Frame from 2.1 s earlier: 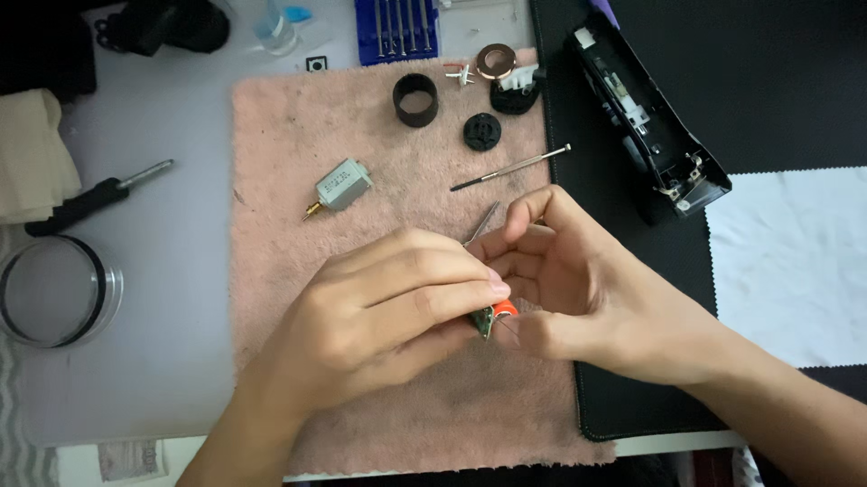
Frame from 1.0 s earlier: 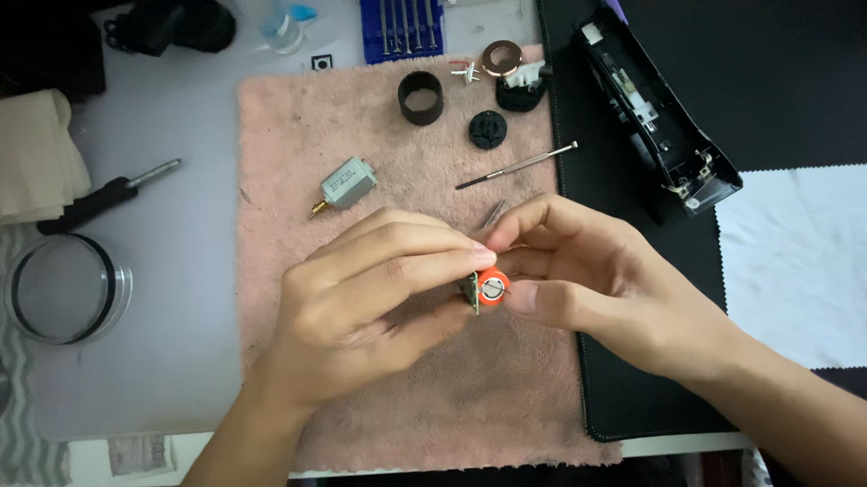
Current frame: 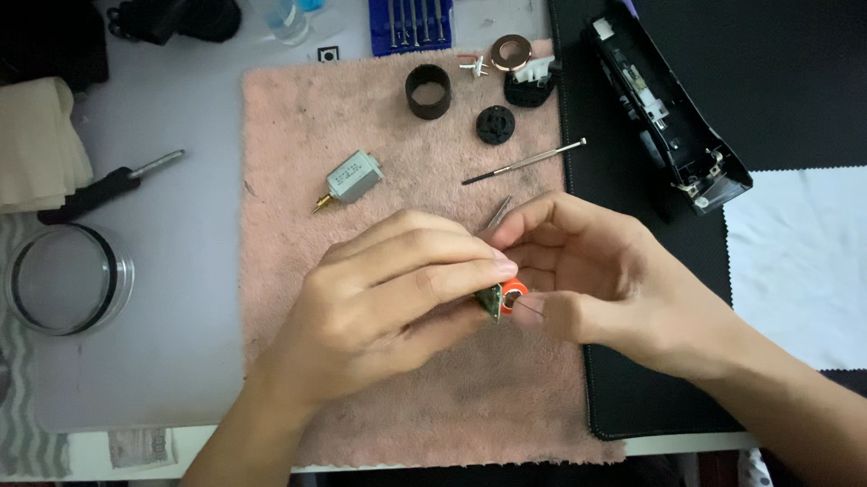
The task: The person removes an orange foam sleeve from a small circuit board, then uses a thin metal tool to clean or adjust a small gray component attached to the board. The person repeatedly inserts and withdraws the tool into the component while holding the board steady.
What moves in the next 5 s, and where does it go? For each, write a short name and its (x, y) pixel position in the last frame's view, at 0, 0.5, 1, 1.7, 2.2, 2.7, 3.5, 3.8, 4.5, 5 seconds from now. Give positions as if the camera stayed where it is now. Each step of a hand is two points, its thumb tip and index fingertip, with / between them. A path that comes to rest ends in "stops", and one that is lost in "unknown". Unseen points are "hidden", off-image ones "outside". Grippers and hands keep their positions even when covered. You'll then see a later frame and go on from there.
orange cylindrical battery: (512, 294) (512, 292) (511, 295) (518, 302) (537, 267) (495, 296) (505, 306) (504, 311) (492, 310) (483, 290)
small green circuit board: (492, 300) (491, 300) (492, 306) (500, 314) (514, 260) (475, 284) (488, 293) (488, 297) (474, 300) (465, 286)
left hand: (500, 305)/(508, 268) (502, 305)/(511, 263) (498, 310)/(510, 278) (509, 315)/(515, 284) (444, 254)/(481, 192) (486, 321)/(494, 246) (495, 333)/(503, 259) (501, 337)/(504, 265) (487, 326)/(509, 253) (488, 291)/(490, 252)
right hand: (514, 311)/(497, 251) (511, 314)/(495, 263) (505, 317)/(488, 272) (514, 314)/(537, 235) (541, 334)/(621, 246) (507, 347)/(598, 333) (513, 345)/(599, 347) (509, 355)/(576, 340) (493, 348)/(566, 306) (487, 345)/(534, 257)

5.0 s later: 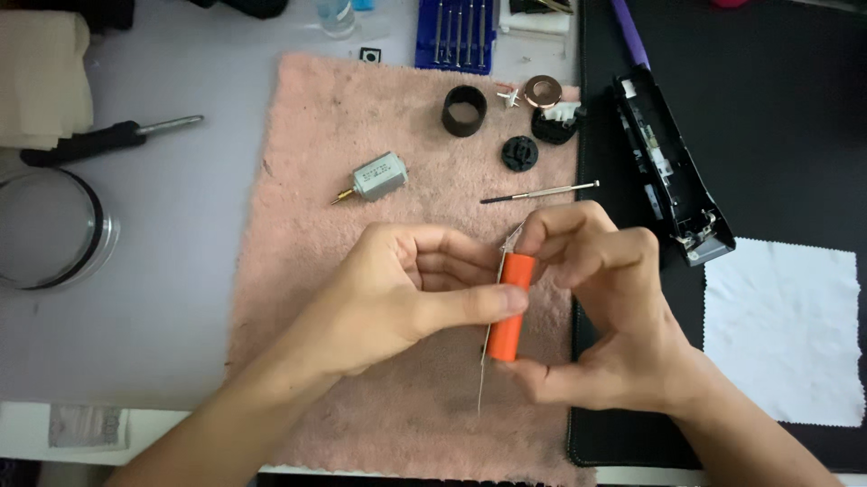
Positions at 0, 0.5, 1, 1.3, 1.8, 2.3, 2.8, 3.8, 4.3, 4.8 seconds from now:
orange cylindrical battery: (511, 307) (509, 294) (510, 294) (513, 294) (528, 313) (550, 349) (626, 269) (568, 326) (560, 324) (555, 317)
small green circuit board: (493, 300) (493, 291) (494, 290) (497, 291) (512, 306) (530, 335) (599, 269) (546, 337) (537, 323) (528, 316)
left hand: (518, 308)/(514, 272) (516, 290)/(504, 264) (516, 292)/(503, 263) (518, 294)/(506, 264) (533, 326)/(525, 273) (503, 253)/(531, 245) (518, 262)/(526, 232) (560, 346)/(580, 310) (554, 342)/(575, 301) (554, 342)/(566, 287)
right hand: (508, 360)/(573, 282) (517, 347)/(559, 270) (511, 346)/(557, 265) (507, 349)/(549, 272) (516, 365)/(583, 295) (536, 402)/(617, 358) (621, 342)/(664, 232) (556, 347)/(570, 267) (562, 336)/(567, 265) (558, 325)/(556, 268)

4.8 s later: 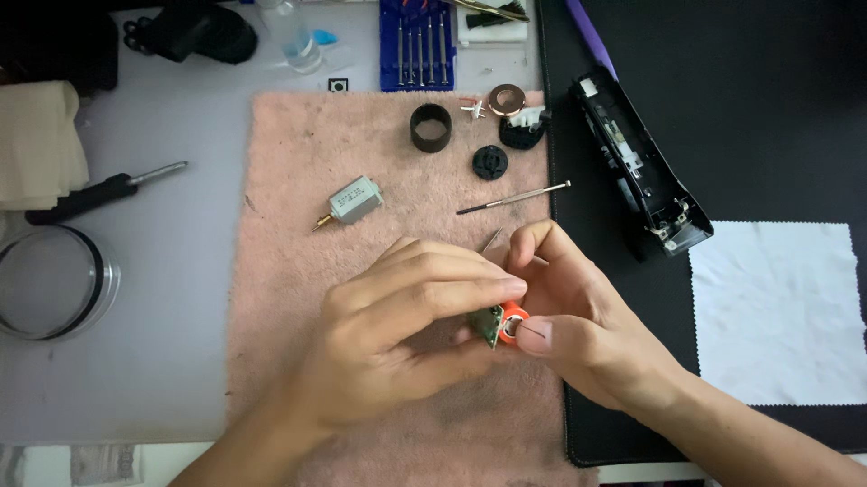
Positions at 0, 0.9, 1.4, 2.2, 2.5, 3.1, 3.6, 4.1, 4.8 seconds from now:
orange cylindrical battery: (512, 321) (507, 317) (514, 304) (485, 258) (478, 251) hidden hidden hidden hidden
small green circuit board: (486, 322) (482, 315) (478, 303) (444, 266) (436, 262) (380, 285) (379, 288) (364, 287) (364, 287)
left hand: (509, 345)/(516, 292) (510, 352)/(508, 283) (501, 322)/(503, 263) (482, 277)/(477, 232) (476, 268)/(468, 212) (376, 306)/(416, 206) (376, 311)/(421, 196) (350, 350)/(347, 202) (350, 225)/(356, 148)
right hand: (516, 328)/(517, 272) (521, 327)/(504, 282) (529, 313)/(509, 259) (548, 242)/(528, 226) (556, 231)/(544, 220) (568, 224)/(577, 207) (566, 228)/(578, 205) (566, 230)/(583, 203) (548, 227)/(563, 210)

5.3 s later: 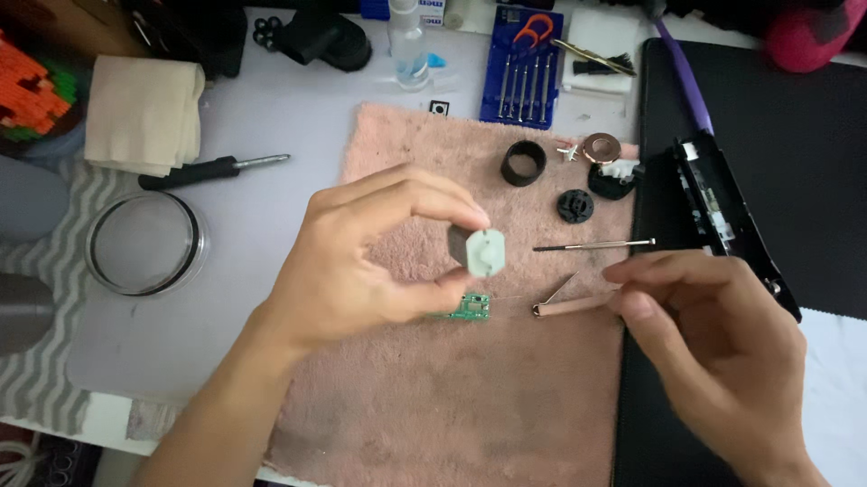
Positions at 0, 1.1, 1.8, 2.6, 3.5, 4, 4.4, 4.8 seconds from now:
small green circuit board: (459, 307) (459, 307) (452, 306) (445, 297) (520, 313) (574, 366) (570, 373) (569, 386)
small gray motor with brass shaft: (478, 250) (605, 320) (543, 376) (543, 375) (619, 350) (657, 323) (641, 308) (657, 297)
left hand: (481, 275)/(482, 227) (513, 378)/(530, 289) (478, 338)/(485, 293) (461, 322)/(471, 295) (521, 350)/(528, 302) (589, 403)/(586, 353) (590, 406)/(588, 357) (586, 390)/(593, 365)
right hand: (627, 300)/(637, 280) (631, 358)/(606, 305) (555, 404)/(539, 358) (568, 400)/(538, 358) (647, 385)/(617, 327) (708, 331)/(646, 293) (683, 321)/(634, 281) (701, 287)/(662, 274)

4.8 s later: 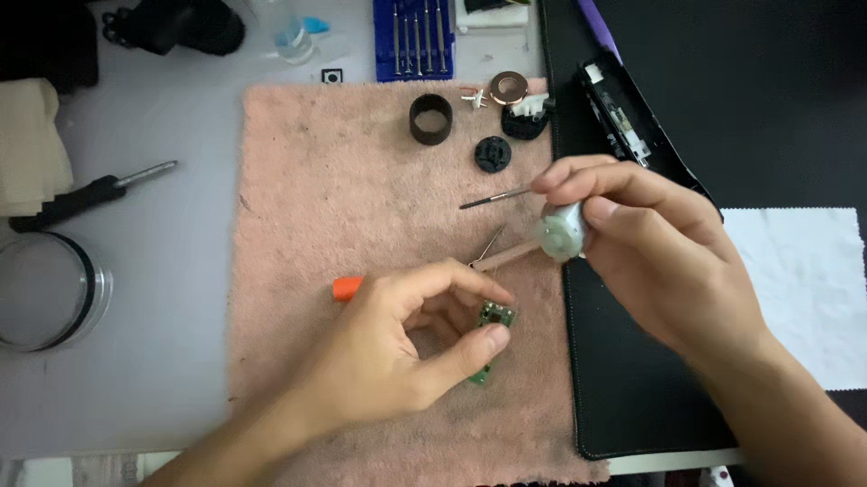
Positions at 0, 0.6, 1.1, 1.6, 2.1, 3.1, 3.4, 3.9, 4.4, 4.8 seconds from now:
small green circuit board: (489, 340) (502, 345) (507, 345) (504, 355) (513, 347) (500, 345) (501, 345) (503, 339) stops
small gray motor with brass shaft: (564, 230) (555, 234) (543, 243) (535, 258) (542, 263) (520, 269) (522, 273) (521, 274) (520, 268) (518, 278)
left hand: (506, 340)/(513, 313) (502, 325)/(522, 316) (504, 340)/(522, 315) (506, 333)/(518, 324) (511, 333)/(525, 321) (487, 296)/(497, 241) (490, 299)/(503, 247) (492, 306)/(507, 251) (496, 308)/(514, 245) (493, 312)/(514, 254)
right hand: (599, 210)/(560, 206) (573, 224)/(582, 153) (567, 248)/(567, 165) (563, 241)/(535, 216) (566, 230)/(525, 228) (546, 249)/(509, 227) (542, 253)/(508, 231) (543, 250)/(509, 236) (543, 248)/(514, 228) (540, 253)/(506, 238)

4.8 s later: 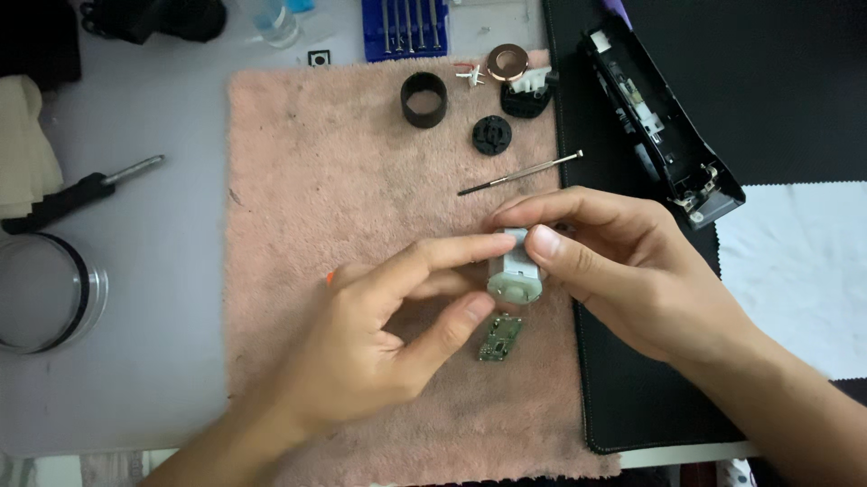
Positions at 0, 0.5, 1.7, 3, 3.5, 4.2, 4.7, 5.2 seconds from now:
small green circuit board: (500, 337) (498, 345) (487, 367) (529, 341) (524, 335) (510, 339) (500, 345) (497, 353)
small gray motor with brass shaft: (515, 268) (509, 280) (467, 311) (436, 290) (443, 295) (437, 291) (434, 295) (432, 301)
left hand: (486, 306)/(508, 242) (483, 311)/(499, 260) (461, 343)/(522, 238) (445, 361)/(471, 268) (445, 330)/(478, 280) (439, 326)/(472, 243) (436, 325)/(445, 271) (438, 326)/(435, 285)
right hand: (539, 240)/(503, 224) (527, 253)/(487, 236) (484, 278)/(472, 262) (508, 340)/(480, 279) (508, 341)/(500, 287) (507, 342)/(497, 283) (500, 348)/(476, 291) (501, 353)/(477, 299)

